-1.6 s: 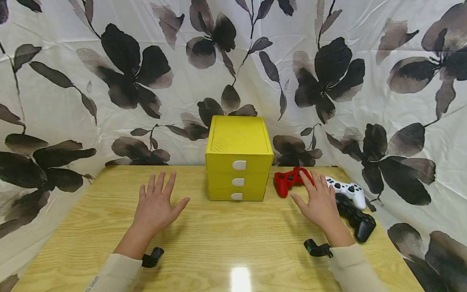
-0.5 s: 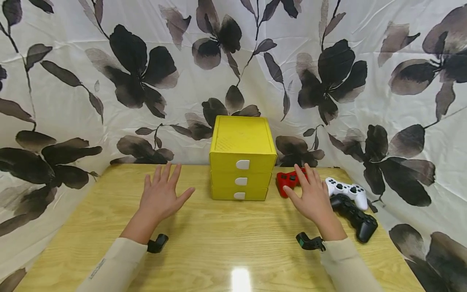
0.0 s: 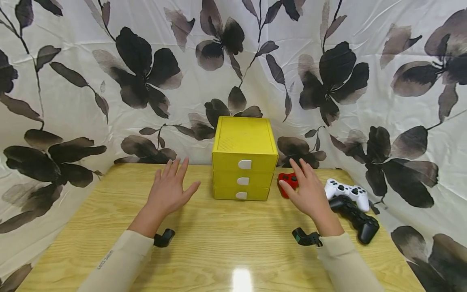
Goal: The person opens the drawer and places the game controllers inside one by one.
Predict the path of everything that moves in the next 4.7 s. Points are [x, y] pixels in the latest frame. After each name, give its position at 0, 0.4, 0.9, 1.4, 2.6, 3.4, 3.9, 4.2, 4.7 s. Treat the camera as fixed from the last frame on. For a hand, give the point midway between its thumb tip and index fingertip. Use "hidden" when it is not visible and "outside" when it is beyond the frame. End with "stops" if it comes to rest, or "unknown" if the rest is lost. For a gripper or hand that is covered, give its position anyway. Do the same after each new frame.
left hand: [187, 170] [189, 165] [193, 159] [199, 153] [207, 139] [212, 141] stops
right hand: [278, 170] [275, 166] [269, 164] [260, 163] [246, 163] stops

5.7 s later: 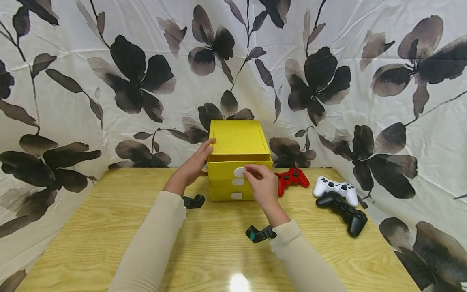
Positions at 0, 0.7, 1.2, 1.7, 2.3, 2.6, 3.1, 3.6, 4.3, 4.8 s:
yellow drawer with white pull tab: [239, 171] [239, 177] [239, 181] [239, 185] stops
right hand: [237, 168] [236, 174] [236, 178] [237, 182] [238, 186] [239, 188] [251, 192] [272, 192] [290, 193] [303, 191]

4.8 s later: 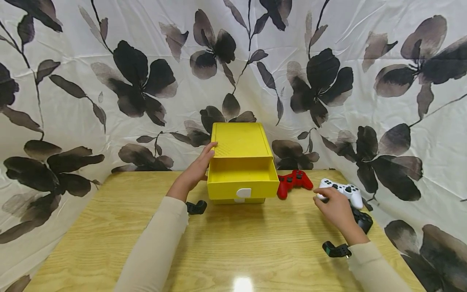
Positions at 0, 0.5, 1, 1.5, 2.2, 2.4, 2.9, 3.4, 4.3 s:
black game controller: [355, 216] [355, 216] [355, 216] [355, 216] [348, 212] [348, 212] [347, 212] [345, 212] [337, 204]
right hand: [306, 193] [315, 195] [322, 198] [328, 201] [332, 203] [332, 203] [335, 207] [334, 207] [326, 198]

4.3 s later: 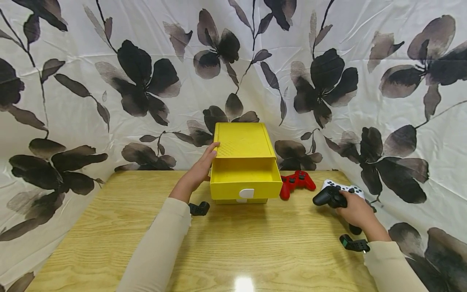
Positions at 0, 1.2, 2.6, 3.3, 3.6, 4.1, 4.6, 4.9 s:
black game controller: [341, 205] [328, 183] [306, 154] [290, 147] [282, 144] [264, 144] [252, 148] [249, 152]
right hand: [330, 200] [316, 177] [298, 150] [282, 144] [274, 141] [257, 141] [245, 145] [240, 149]

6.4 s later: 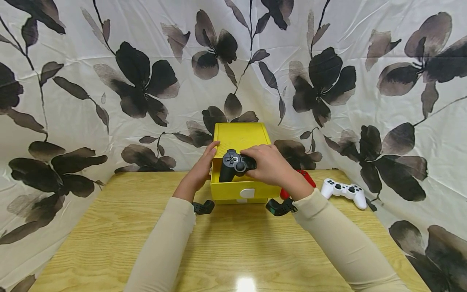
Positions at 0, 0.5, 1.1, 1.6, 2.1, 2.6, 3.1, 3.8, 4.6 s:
black game controller: [245, 165] [245, 168] [245, 169] [245, 170] [244, 172] [245, 173] stops
right hand: [236, 163] [235, 166] [235, 169] [235, 170] [235, 172] [236, 173] [236, 175] [237, 175] [239, 170]

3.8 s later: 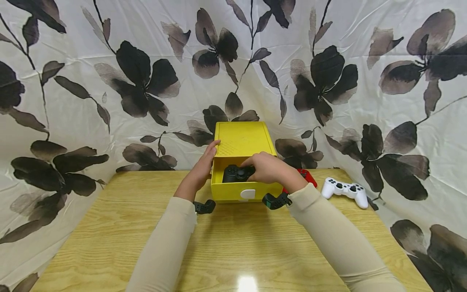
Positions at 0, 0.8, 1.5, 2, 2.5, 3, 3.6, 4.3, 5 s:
right hand: [237, 175] [239, 169] [246, 170] [249, 176] [250, 186] [248, 193] [245, 192] [245, 190] [244, 183]

